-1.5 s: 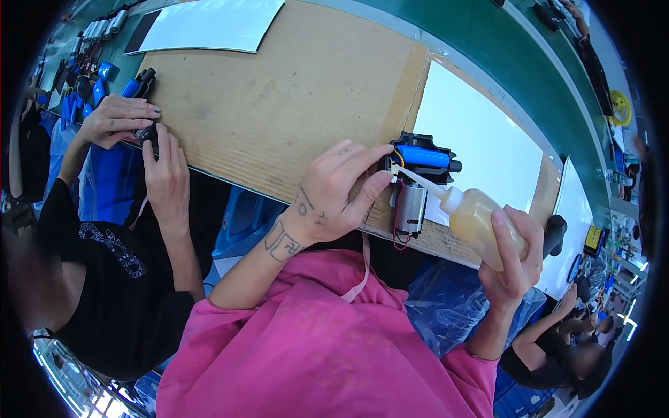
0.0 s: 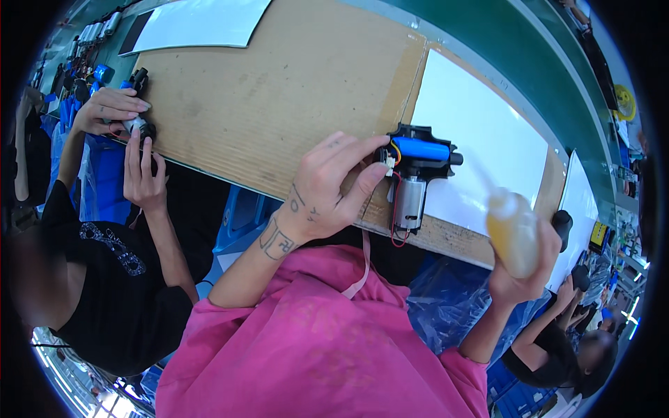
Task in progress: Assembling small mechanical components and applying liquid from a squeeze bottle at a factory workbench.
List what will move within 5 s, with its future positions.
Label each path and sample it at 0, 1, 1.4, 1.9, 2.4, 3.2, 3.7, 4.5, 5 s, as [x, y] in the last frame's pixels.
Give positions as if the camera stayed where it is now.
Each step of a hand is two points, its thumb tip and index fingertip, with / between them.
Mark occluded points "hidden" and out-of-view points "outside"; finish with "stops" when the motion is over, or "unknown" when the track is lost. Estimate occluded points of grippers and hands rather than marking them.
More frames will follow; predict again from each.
squeeze bottle of yellow liquid: [512, 232] [501, 196] stops
massage gun motor and battery assembly: [418, 170] [421, 173] [373, 148] [374, 141] [396, 157] [422, 163] [427, 167] [425, 171] [407, 198]
black plastic housing cover: hidden hidden hidden [483, 297] [520, 306] [513, 188] [437, 281] [436, 172] [420, 192]
left hand: [381, 168]/[383, 140] [368, 163]/[387, 140] [335, 132]/[350, 100] [344, 129]/[355, 96] [360, 143]/[380, 114] [381, 155]/[402, 124] [385, 154]/[410, 126] [394, 151]/[423, 130] [384, 242]/[394, 210]
right hand: [503, 238]/[535, 215] [458, 195]/[504, 168] [527, 289]/[535, 290] [481, 298]/[494, 296] [530, 306]/[532, 298] [486, 225]/[531, 170] [427, 339]/[445, 253] [424, 246]/[438, 141] [394, 204]/[411, 123]

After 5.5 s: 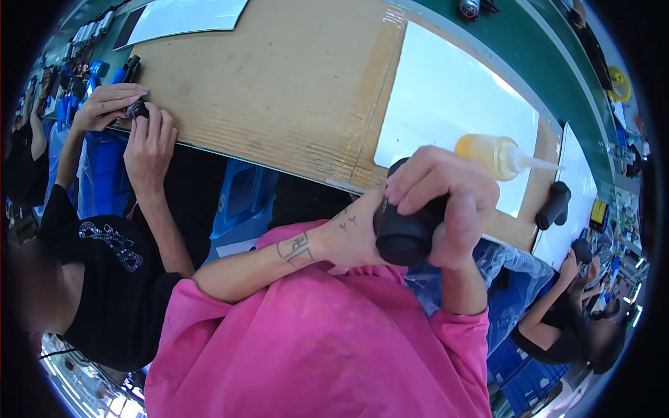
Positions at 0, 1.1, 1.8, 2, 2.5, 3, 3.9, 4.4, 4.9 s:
massage gun motor and battery assembly: [401, 222] [357, 220] [385, 190] [429, 202] [508, 284] [503, 259] [493, 252] [427, 136] [393, 97]
black plastic housing cover: [413, 222] [367, 220] [400, 188] [441, 202] [510, 278] [505, 252] [494, 247] [428, 134] [394, 95]
left hand: [414, 255]/[421, 206] [355, 112]/[409, 171] [355, 144]/[391, 155] [409, 228]/[412, 194] [449, 300]/[490, 253] [443, 275]/[466, 226] [416, 236]/[414, 233] [304, 150]/[301, 157] [274, 122]/[289, 131]
right hand: [474, 203]/[411, 207] [388, 179]/[363, 182] [426, 238]/[443, 198] [435, 233]/[466, 177] [468, 306]/[500, 249] [474, 282]/[516, 236] [467, 275]/[508, 231] [580, 127]/[582, 120] [558, 114]/[561, 109]

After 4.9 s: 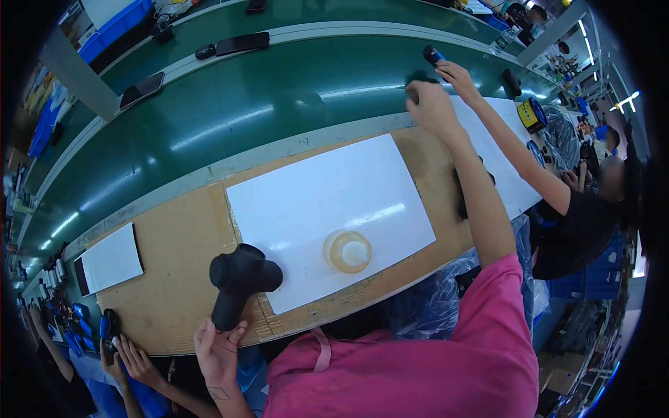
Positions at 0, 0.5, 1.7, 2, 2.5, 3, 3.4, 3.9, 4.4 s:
massage gun motor and battery assembly: [240, 280] [231, 269] [224, 285] [227, 303] [227, 303] [226, 306] [217, 306] [231, 332] [231, 340]
black plastic housing cover: [240, 278] [231, 266] [223, 283] [226, 301] [226, 301] [226, 303] [215, 302] [231, 330] [231, 338]
massage gun motor and battery assembly: [435, 57] [435, 57] [394, 142] [300, 186] [284, 197] stops
left hand: [205, 321]/[219, 319] [207, 318]/[216, 321] [225, 317]/[233, 321] [235, 322]/[243, 327] [256, 336]/[264, 330] [255, 316]/[266, 296] [227, 289]/[251, 271] [264, 326]/[284, 307] [256, 336]/[270, 306]
right hand: [412, 100]/[412, 91] [422, 144]/[425, 130] [373, 137]/[376, 110] [285, 178]/[287, 144] [397, 268]/[391, 257] [290, 310]/[264, 312] [271, 298]/[238, 295] [310, 329]/[262, 319] [300, 323]/[250, 317]

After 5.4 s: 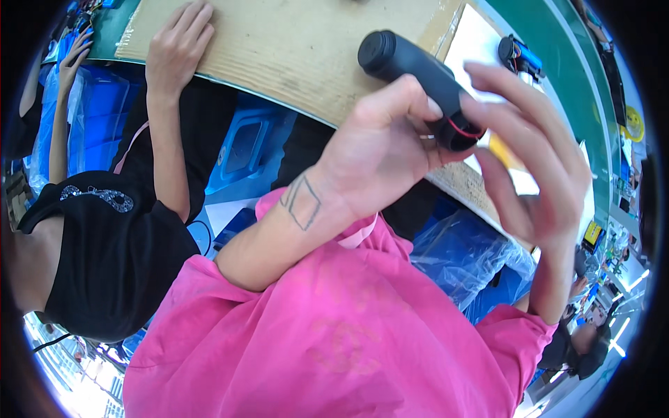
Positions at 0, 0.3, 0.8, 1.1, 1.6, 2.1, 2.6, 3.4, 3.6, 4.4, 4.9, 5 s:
squeeze bottle of yellow liquid: [500, 149] [500, 149] [500, 149] [500, 149] [500, 149] [500, 149] [500, 149] [500, 149] [500, 149] [526, 168] [491, 198] [484, 198]
massage gun motor and battery assembly: [420, 84] [410, 40] [423, 48] [408, 47] [509, 159] [608, 220] [614, 117] [590, 228] [572, 238] [612, 213] stops
black plastic housing cover: [423, 79] [414, 37] [426, 45] [407, 42] [518, 157] [612, 221] [619, 124] [590, 228] [572, 238] [612, 213] stops
massage gun motor and battery assembly: [137, 7] [137, 7] [137, 7] [137, 7] [137, 7] [137, 7] [137, 7] outside outside [446, 124] stops
left hand: [429, 97]/[453, 89] [424, 87]/[452, 84] [432, 88]/[455, 82] [425, 74]/[441, 89] [462, 211]/[461, 174] [430, 85]/[468, 191] [383, 67]/[465, 140] outside [373, 6]/outside [409, 117]/[429, 81] [408, 113]/[415, 82] [406, 114]/[416, 82]
right hand: [488, 139]/[463, 93] [480, 161]/[480, 124] [484, 150]/[478, 127] [467, 196]/[458, 175] [437, 169]/[462, 117] [510, 120]/[474, 107] [470, 207]/[491, 185] [555, 223]/[557, 227] [550, 234]/[555, 241] [494, 165]/[524, 151] [466, 220]/[506, 177] [461, 221]/[498, 179]

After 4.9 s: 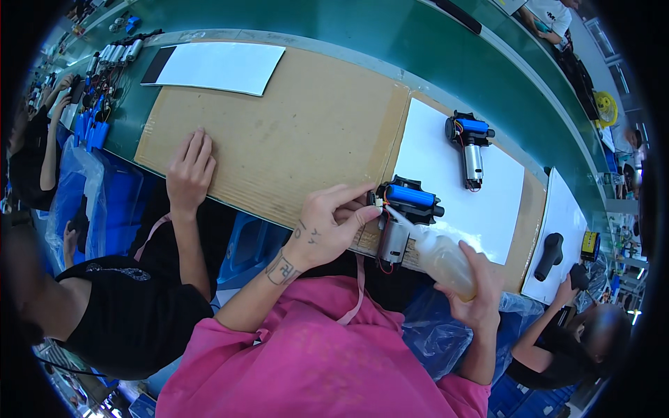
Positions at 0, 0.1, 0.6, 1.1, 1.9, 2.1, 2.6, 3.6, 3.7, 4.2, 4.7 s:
squeeze bottle of yellow liquid: [447, 265] [441, 267] [442, 263] [445, 262] [448, 258] [447, 260] [452, 260] [452, 266] [453, 264] [537, 239] [506, 232]
left hand: [371, 213]/[374, 185] [370, 214]/[375, 185] [374, 217]/[376, 186] [376, 217]/[379, 186] [379, 218]/[380, 187] [378, 219]/[379, 187] [378, 223]/[379, 188] [379, 225]/[377, 188] [380, 225]/[377, 188] [371, 223]/[376, 186] [362, 215]/[378, 184]
right hand: [437, 285]/[464, 242] [433, 287]/[457, 246] [451, 276]/[459, 247] [469, 275]/[466, 249] [462, 266]/[464, 250] [457, 269]/[462, 252] [462, 270]/[465, 251] [466, 275]/[460, 262] [465, 275]/[460, 261] [523, 261]/[519, 235] [495, 237]/[509, 218]

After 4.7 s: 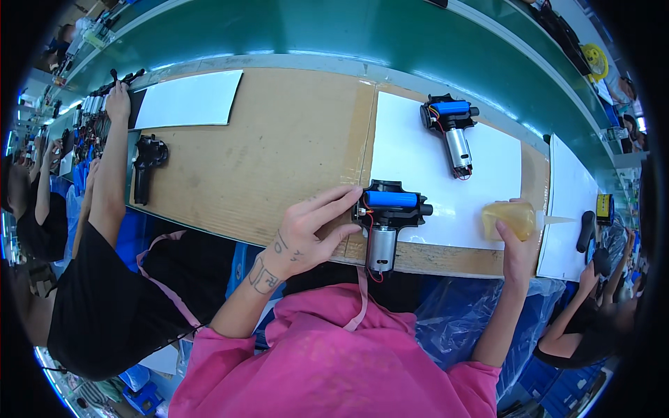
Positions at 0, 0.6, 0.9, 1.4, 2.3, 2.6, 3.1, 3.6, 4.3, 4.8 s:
squeeze bottle of yellow liquid: [509, 220] [463, 222] [463, 222] [463, 222] [513, 182] [503, 172] [475, 157] [508, 181] [517, 180] [517, 180]
massage gun motor and battery assembly: [388, 218] [344, 204] [340, 205] [383, 220] [387, 218] [362, 213] [378, 219] [395, 216] [407, 221] [406, 221]
left hand: [350, 225]/[360, 191] [308, 203]/[318, 173] [306, 202]/[316, 177] [343, 217]/[357, 192] [342, 214]/[358, 189] [326, 213]/[339, 188] [339, 218]/[352, 193] [356, 222]/[368, 195] [387, 220]/[393, 193] [386, 221]/[393, 193]
right hand: [500, 225]/[513, 202] [502, 250]/[524, 229] [507, 312]/[509, 310] [537, 279]/[543, 270] [499, 187]/[525, 162] [499, 212]/[531, 180] [467, 186]/[482, 133] [488, 186]/[505, 163] [520, 245]/[530, 238] [442, 216]/[449, 204]

